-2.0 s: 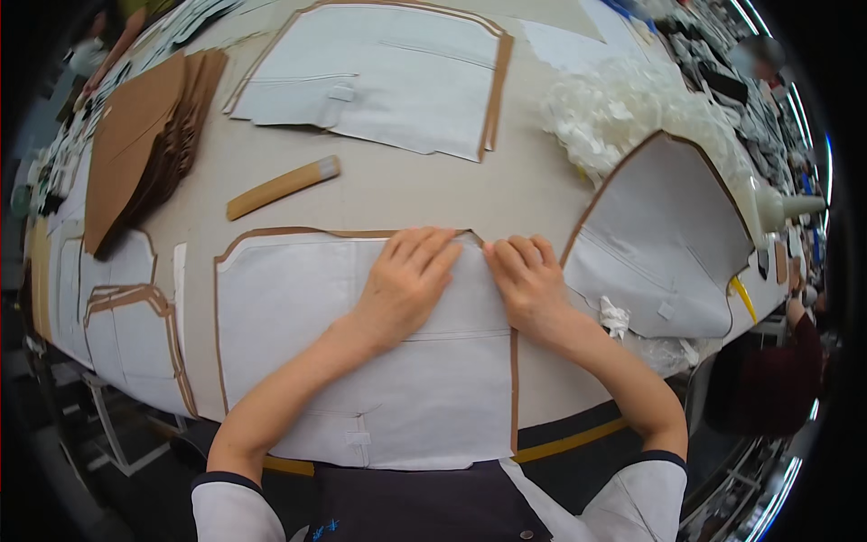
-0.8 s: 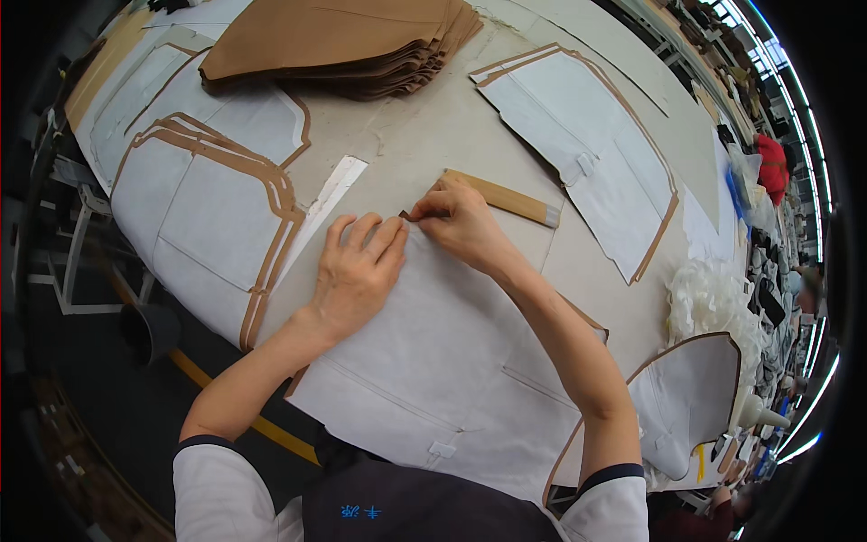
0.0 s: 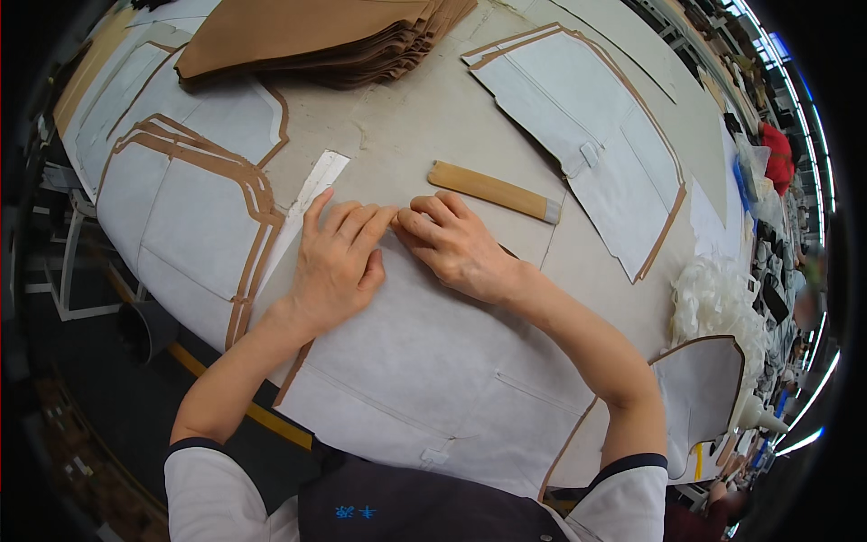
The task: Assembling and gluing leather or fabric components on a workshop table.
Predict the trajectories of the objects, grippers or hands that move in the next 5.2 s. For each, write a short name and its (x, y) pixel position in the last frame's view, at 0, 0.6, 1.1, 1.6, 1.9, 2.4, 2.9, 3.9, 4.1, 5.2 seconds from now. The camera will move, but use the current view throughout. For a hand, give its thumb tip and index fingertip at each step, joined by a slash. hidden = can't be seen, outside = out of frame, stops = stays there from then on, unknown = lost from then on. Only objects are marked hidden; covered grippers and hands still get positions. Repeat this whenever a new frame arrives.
brown leather panel with white lining: (440, 359) (444, 359) (454, 357) (459, 357) (462, 364) (469, 373) (471, 374) (485, 369) stops
left hand: (372, 253)/(387, 213) (368, 255)/(391, 219) (366, 252)/(398, 211) (419, 233)/(433, 203) (441, 229)/(451, 218) (429, 222)/(461, 222) (438, 241)/(466, 228) (477, 299)/(526, 283) (479, 300)/(525, 287) (486, 300)/(527, 286)
right hand: (420, 243)/(395, 235) (436, 235)/(412, 223) (447, 231)/(431, 202) (471, 238)/(477, 230) (468, 238)/(467, 231) (470, 263)/(478, 236) (532, 300)/(527, 277) (537, 317)/(542, 289) (538, 314)/(537, 286) (530, 316)/(539, 296)

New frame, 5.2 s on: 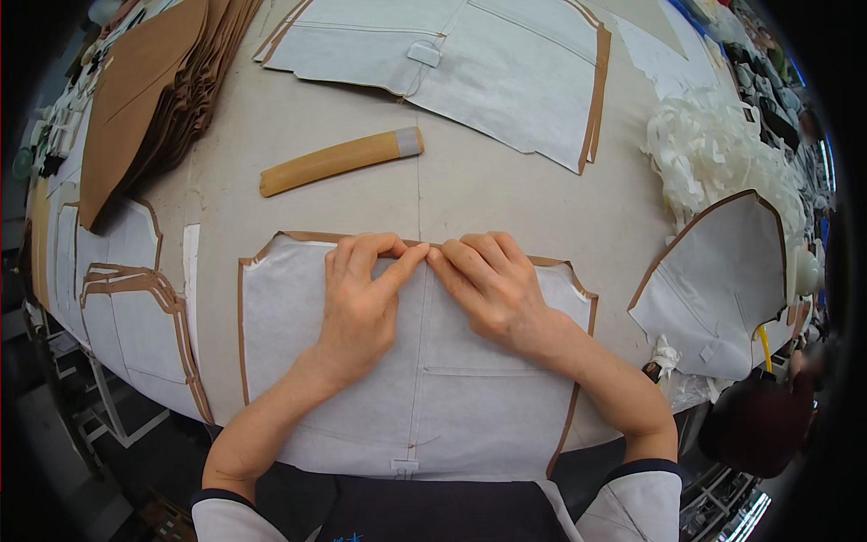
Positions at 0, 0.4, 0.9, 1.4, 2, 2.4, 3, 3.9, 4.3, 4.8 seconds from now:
brown leather panel with white lining: (417, 358) (410, 358) (385, 369) (419, 368) (427, 379) (437, 373) stops
flat bamboo folding tool: (341, 160) (341, 160) (329, 162) (599, 209) (627, 289) (630, 287) (626, 263) (602, 229) (585, 211) (549, 201)
left hand: (388, 284)/(424, 247) (380, 317)/(414, 291) (314, 318)/(324, 292) (399, 317)/(420, 289) (512, 314)/(530, 298) (524, 335)/(551, 303) (518, 339)/(549, 305) (513, 346)/(547, 307) (513, 345)/(547, 308) (520, 345)/(539, 312)
right hand: (450, 278)/(442, 253) (463, 278)/(436, 246) (340, 175)/(322, 148) (584, 226)/(583, 191) (598, 313)/(596, 292) (608, 308)/(596, 295) (602, 296)/(594, 286) (588, 275)/(588, 275) (575, 271)/(580, 271) (544, 262)/(535, 258)

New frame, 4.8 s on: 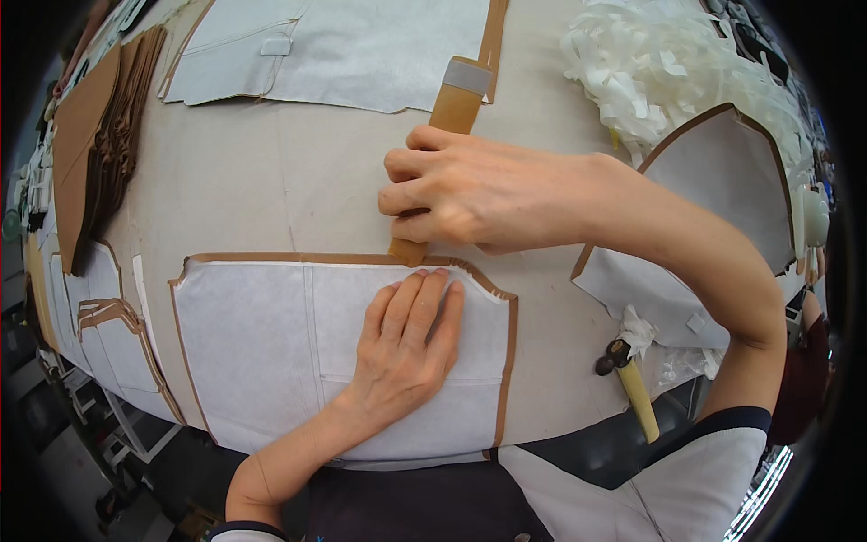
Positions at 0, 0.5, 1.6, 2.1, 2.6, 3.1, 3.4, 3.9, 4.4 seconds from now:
brown leather panel with white lining: (339, 359) (321, 362) (285, 350) (277, 346) (270, 344) (265, 341) (261, 341) (267, 347) (318, 360)
flat bamboo folding tool: (439, 160) (357, 176) (259, 161) (235, 164) (222, 166) (209, 170) (196, 181) (197, 175) (209, 158)
left hand: (440, 328)/(451, 290) (434, 330)/(439, 296) (262, 308)/(228, 269) (265, 311)/(228, 270) (269, 314)/(229, 270) (266, 313)/(230, 273) (262, 311)/(229, 275) (258, 309)/(225, 276) (248, 297)/(216, 266)
right hand: (443, 232)/(429, 229) (333, 222)/(298, 213) (263, 207)/(235, 223) (235, 208)/(230, 222) (227, 214)/(220, 223) (220, 225)/(214, 231) (209, 236)/(210, 232) (204, 227)/(187, 237) (356, 192)/(322, 140)

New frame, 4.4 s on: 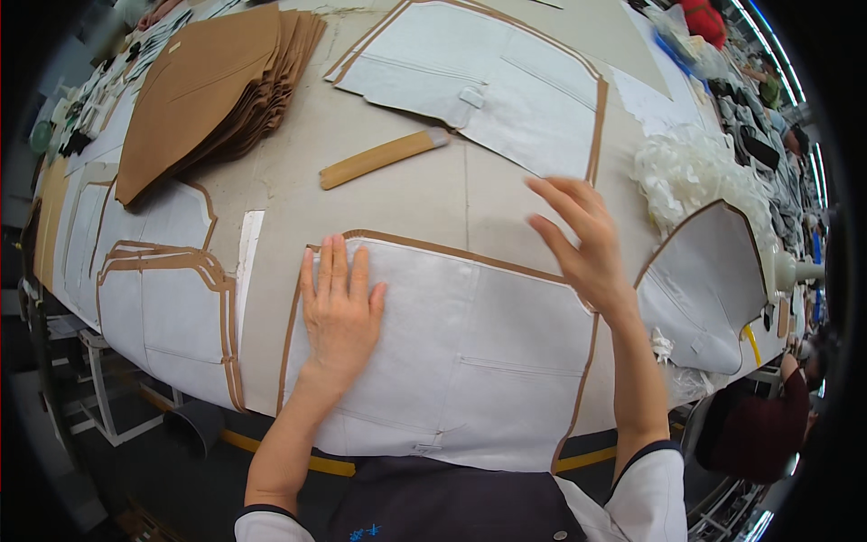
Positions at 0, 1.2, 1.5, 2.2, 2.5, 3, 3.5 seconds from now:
brown leather panel with white lining: (440, 352) (469, 365) (469, 363) (489, 359) (493, 359) (494, 356) (473, 359)
hammer with white-wrapped head: (660, 348) (643, 337) (632, 324) stops
left hand: (377, 286)/(359, 248) (538, 316)/(560, 286) (539, 315)/(562, 285) (534, 310)/(568, 289) (532, 310)/(564, 290) (536, 311)/(560, 292) (530, 319)/(562, 295)
right hand: (537, 221)/(531, 181) (614, 336)/(634, 300) (601, 325)/(622, 285) (601, 323)/(624, 281) (600, 323)/(624, 282) (600, 323)/(622, 280) (592, 324)/(618, 278)

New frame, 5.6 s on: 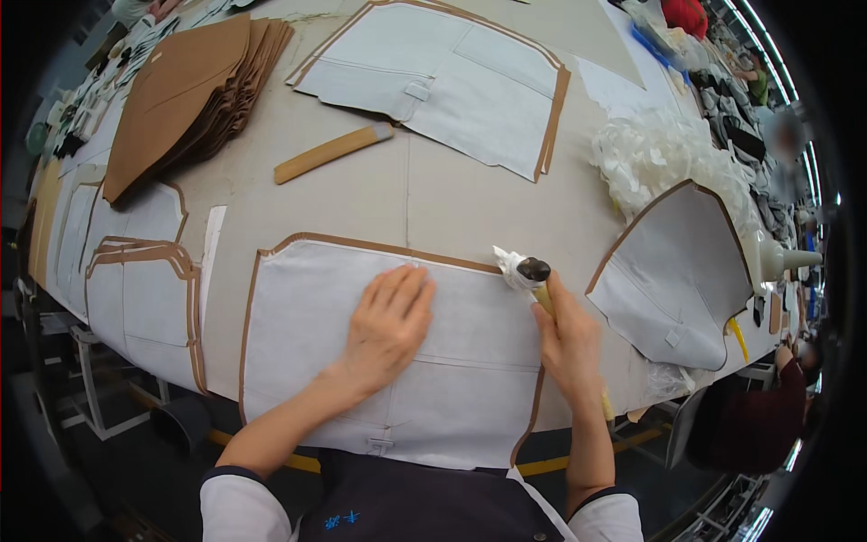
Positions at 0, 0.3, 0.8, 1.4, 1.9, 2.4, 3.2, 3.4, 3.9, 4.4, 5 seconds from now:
brown leather panel with white lining: (396, 352) (379, 349) (371, 347) (357, 346) (334, 342) (328, 334) (323, 340) (333, 345) (362, 362) (391, 356) (391, 361)
hammer with white-wrapped head: (549, 305) (470, 260) (458, 265) (448, 264) (357, 238) (340, 238) (324, 244) (336, 240) (606, 345) (611, 371) (611, 371)
left hand: (423, 314)/(429, 282) (406, 305)/(405, 268) (409, 309)/(409, 267) (368, 307)/(360, 268) (335, 294)/(318, 253) (338, 298)/(319, 255) (334, 307)/(316, 265) (332, 304)/(315, 262) (311, 275)/(304, 246) (298, 227)/(299, 215) (288, 226)/(289, 220)
right hand: (534, 306)/(547, 260) (445, 269)/(439, 212) (438, 271)/(427, 224) (436, 268)/(423, 217) (342, 242)/(319, 197) (328, 235)/(308, 192) (312, 250)/(286, 211) (317, 241)/(299, 203) (592, 335)/(609, 307) (569, 330)/(582, 311) (542, 297)/(548, 273)

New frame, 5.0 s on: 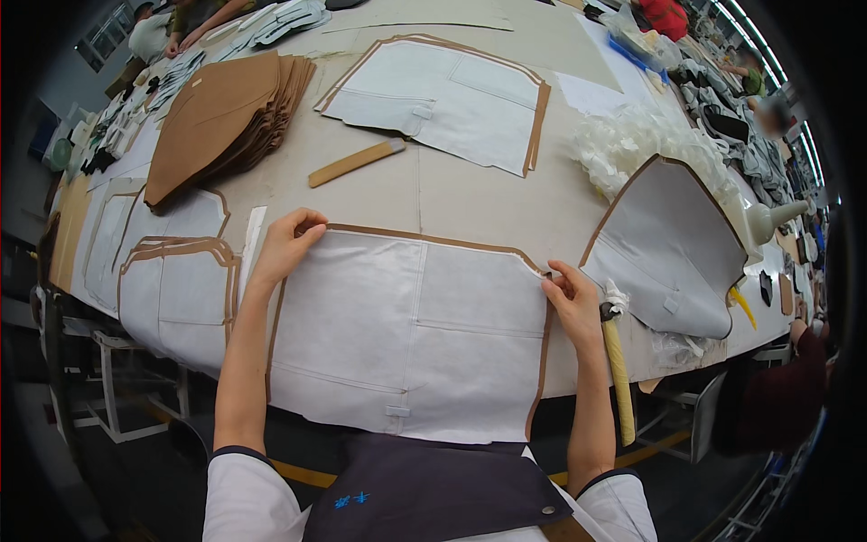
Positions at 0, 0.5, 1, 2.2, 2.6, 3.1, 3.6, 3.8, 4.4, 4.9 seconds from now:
brown leather panel with white lining: (410, 335) (414, 327) (412, 323) (171, 38) (210, 122) stops
brown leather panel with white lining: (436, 99) (436, 99) (436, 99) (436, 99) (436, 99) (441, 97) (460, 3) (371, 118) (419, 296) (420, 303)
left hand: (322, 228)/(323, 224) (324, 252)/(322, 231) (395, 264)/(402, 235) (73, 105)/(73, 97) (151, 209)/(148, 197) (178, 216)/(176, 201) (306, 228)/(320, 222) (290, 211)/(328, 212) (327, 200)/(333, 190) (380, 211)/(383, 199)
right hand: (543, 284)/(547, 264) (549, 293)/(550, 280) (456, 259)/(457, 242) outside (273, 112)/(253, 104) (386, 136)/(390, 123) (457, 20)/(456, 15) (425, 237)/(389, 199) (446, 190)/(444, 176) (439, 212)/(436, 200)

